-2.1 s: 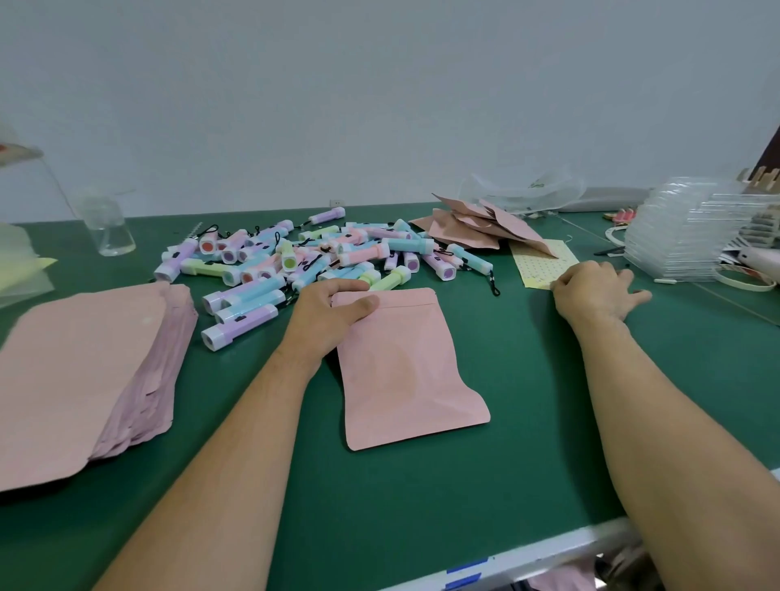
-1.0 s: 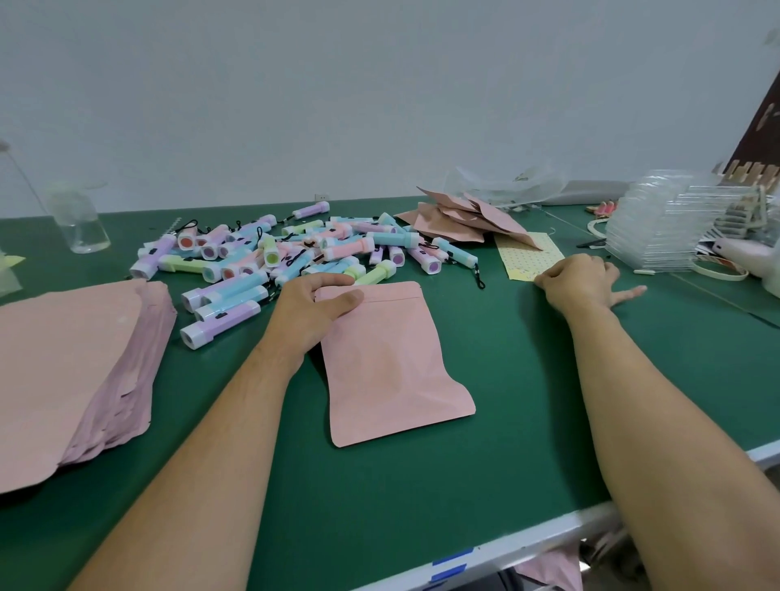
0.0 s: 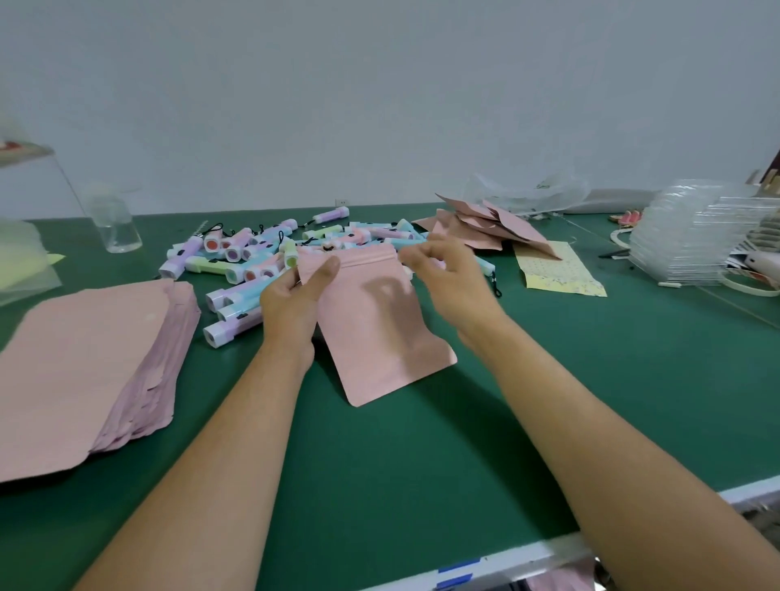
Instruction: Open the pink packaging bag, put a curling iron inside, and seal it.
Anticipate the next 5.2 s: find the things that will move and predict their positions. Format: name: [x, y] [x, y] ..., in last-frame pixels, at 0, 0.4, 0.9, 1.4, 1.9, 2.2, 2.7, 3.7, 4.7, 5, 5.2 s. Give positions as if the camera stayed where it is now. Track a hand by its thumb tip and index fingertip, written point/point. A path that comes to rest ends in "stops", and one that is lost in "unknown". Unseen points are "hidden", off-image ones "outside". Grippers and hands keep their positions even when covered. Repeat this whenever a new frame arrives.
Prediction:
pink zip pouch: [375, 320] [376, 314] [385, 317] [388, 319] [361, 279] [370, 255] [468, 174] [446, 199] stops
pink zip pouch: [76, 372] [76, 372] [76, 372] [76, 372] [76, 372] [76, 372] [76, 372] [76, 372] [32, 377] [60, 355] [251, 174]
left hand: [339, 262]/[330, 265] [349, 267]/[340, 261] [385, 314]/[376, 280] [386, 316]/[378, 279] [349, 273]/[335, 257] [350, 274]/[345, 255] [355, 272]/[357, 262] [358, 278]/[364, 268] [155, 280]/[127, 277] [182, 230]/[178, 214] [189, 111]/[163, 99]
right hand: [403, 251]/[395, 270] [384, 276]/[383, 292] [382, 281]/[381, 296] [376, 289]/[401, 273] [390, 291]/[392, 309] [392, 293]/[397, 304] [498, 209]/[495, 227] [480, 258]/[478, 251] [414, 254]/[403, 266] [412, 255]/[405, 278] [397, 242]/[383, 257]

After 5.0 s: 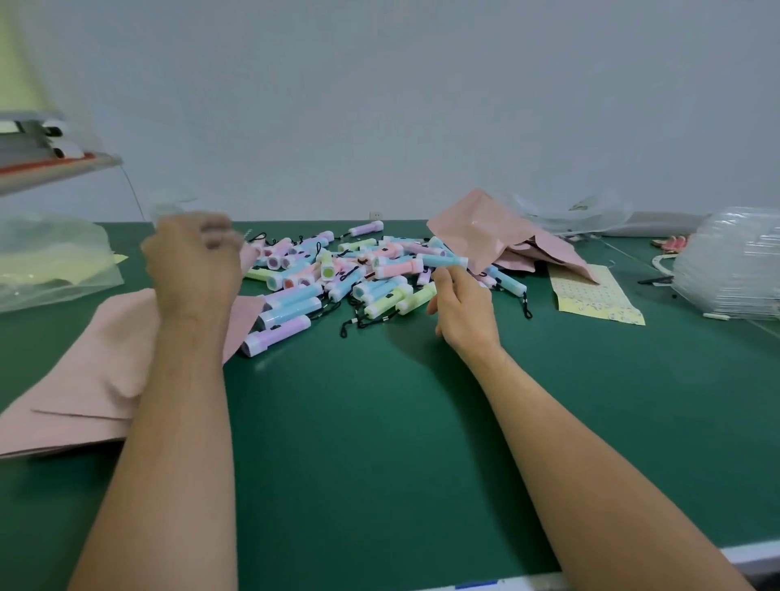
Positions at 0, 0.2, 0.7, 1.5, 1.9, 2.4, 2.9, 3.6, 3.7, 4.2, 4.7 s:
pink zip pouch: [134, 347] [303, 203] [370, 297] [447, 251] [438, 243] [439, 237] [410, 253] [385, 265] [388, 264] [407, 265] [413, 265]
left hand: [234, 239]/[231, 225] [251, 136]/[230, 125] [280, 275]/[279, 272] [412, 286]/[416, 274] [414, 304]/[418, 288] [409, 305]/[417, 285] [399, 288]/[413, 281] [352, 297]/[367, 284] [372, 290]/[382, 292] [372, 284]/[383, 265] [387, 297]/[384, 253]
right hand: [443, 272]/[435, 294] [429, 259]/[414, 272] [405, 304]/[399, 309] [427, 257]/[453, 290] [409, 285]/[420, 307] [402, 287]/[414, 299] [409, 279]/[427, 278] [423, 291]/[431, 306] [409, 287]/[428, 277] [428, 266]/[443, 273] [444, 272]/[454, 275]

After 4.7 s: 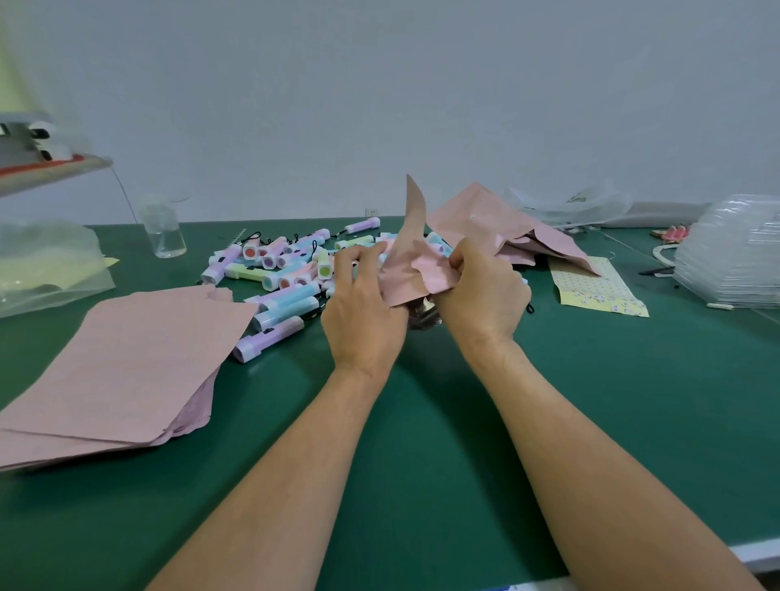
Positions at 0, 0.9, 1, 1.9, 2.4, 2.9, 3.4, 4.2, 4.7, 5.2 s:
pink zip pouch: [413, 262] [380, 300] [378, 301] [385, 291] [363, 279] [354, 275] [355, 277] [351, 289] [357, 285] [368, 284]
left hand: [387, 296]/[383, 250] [369, 267]/[376, 275] [362, 252]/[384, 269] [351, 241]/[420, 267] [350, 254]/[358, 256] [340, 253]/[346, 258] [330, 255]/[359, 267] [318, 249]/[359, 269] [346, 249]/[370, 266] [367, 259]/[393, 265]
right hand: [444, 269]/[455, 271] [428, 301]/[413, 292] [424, 299]/[411, 294] [424, 291]/[412, 286] [409, 284]/[446, 266] [405, 270]/[414, 295] [346, 292]/[371, 327] [381, 313]/[348, 285] [385, 312]/[361, 290] [378, 324]/[354, 299]

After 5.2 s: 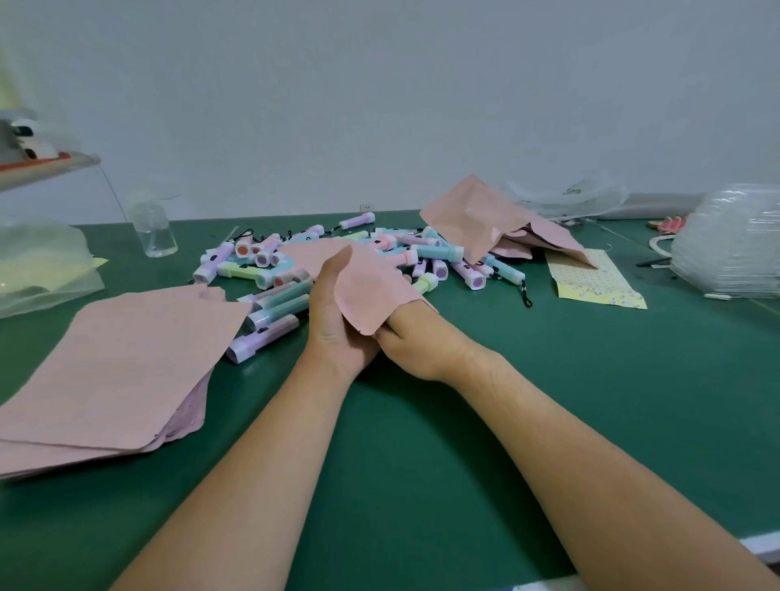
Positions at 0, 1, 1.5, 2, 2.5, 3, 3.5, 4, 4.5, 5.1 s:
pink zip pouch: [363, 280] [376, 273] [330, 280] [340, 280] [341, 279] [345, 280] [346, 280] [344, 280] [341, 279] [321, 272]
light blue mini curling iron: [505, 269] [505, 269] [503, 270] [502, 271] [511, 266] [504, 264] [454, 280] [464, 295] [463, 292] [428, 246]
left hand: [361, 255]/[389, 261] [385, 267]/[403, 270] [328, 262]/[338, 261] [335, 262]/[346, 262] [340, 263]/[349, 265] [343, 264]/[352, 265] [344, 264]/[353, 263] [340, 263]/[351, 264] [337, 262]/[349, 264] [293, 256]/[330, 248]
right hand: [374, 321]/[349, 296] [382, 313]/[366, 318] [475, 264]/[479, 268] [508, 280]/[529, 272] [532, 269]/[531, 257] [531, 216]/[531, 208] [456, 258]/[444, 281] [463, 254]/[440, 272] [446, 270]/[438, 266] [430, 229]/[442, 219]

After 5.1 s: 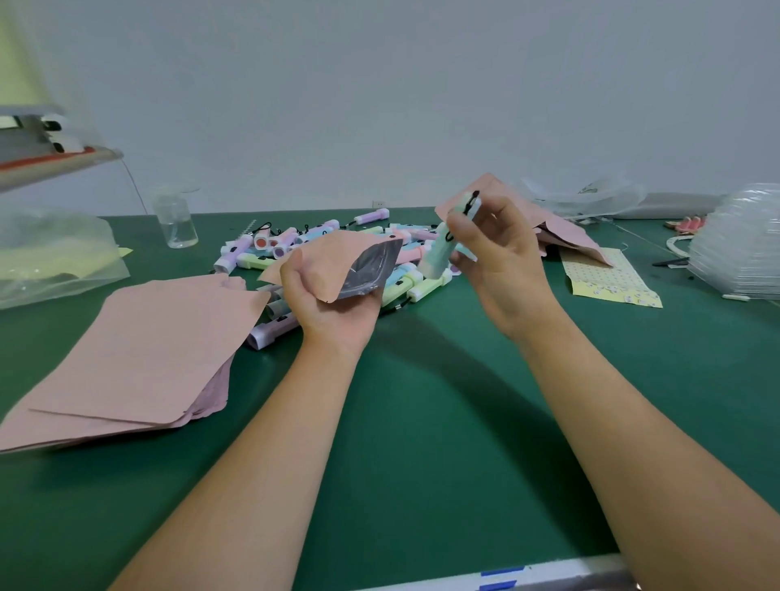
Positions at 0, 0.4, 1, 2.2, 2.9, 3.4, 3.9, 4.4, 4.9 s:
pink zip pouch: [339, 264] [350, 266] [390, 265] [376, 262] [391, 259] [412, 215] [435, 214] [450, 276] [427, 337]
light blue mini curling iron: [447, 238] [399, 260] hidden hidden [389, 269] hidden hidden hidden hidden
left hand: [313, 248]/[347, 241] [320, 260]/[366, 247] [367, 254]/[404, 247] [354, 251]/[406, 257] [363, 245]/[408, 249] [350, 211]/[397, 246] [423, 307]/[408, 284] [382, 249]/[387, 257] [392, 272]/[399, 281]
right hand: [447, 223]/[459, 214] [394, 260]/[423, 245] [422, 268]/[456, 236] [408, 308]/[388, 232] [456, 259]/[444, 234] [478, 215]/[470, 219] [517, 193]/[510, 218] [514, 225]/[509, 251] [458, 269]/[461, 289]

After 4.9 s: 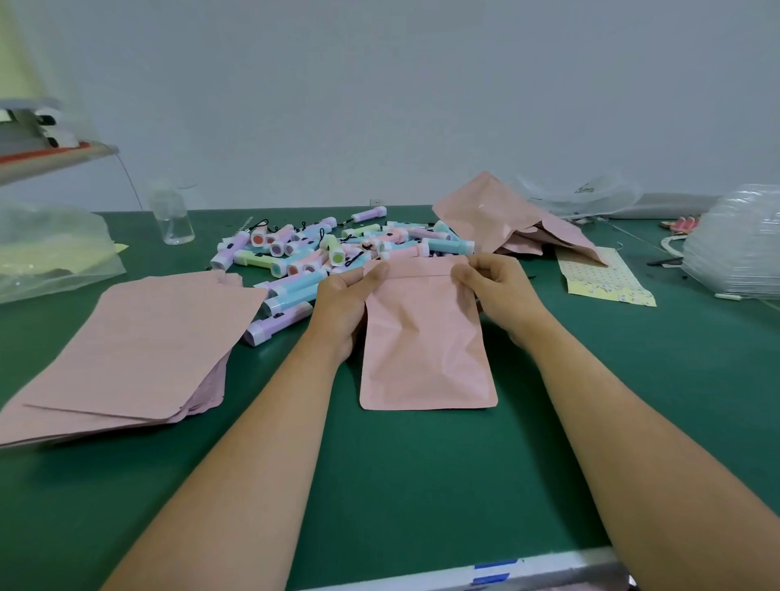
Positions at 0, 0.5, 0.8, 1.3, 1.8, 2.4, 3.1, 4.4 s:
pink zip pouch: [424, 334] [420, 340] [424, 348] [425, 362] [435, 363] [436, 346] [430, 350] [433, 354]
left hand: [389, 269]/[397, 278] [390, 271]/[394, 279] [411, 283]/[403, 277] [420, 291]/[391, 268] [428, 292]/[413, 267] [412, 284]/[401, 266] [410, 289]/[398, 255] [417, 292]/[397, 261]
right hand: [455, 266]/[458, 287] [442, 276]/[437, 286] [441, 282]/[439, 291] [424, 294]/[427, 301] [427, 293]/[430, 288] [448, 283]/[462, 262] [587, 284]/[598, 289] [598, 300]/[605, 289]

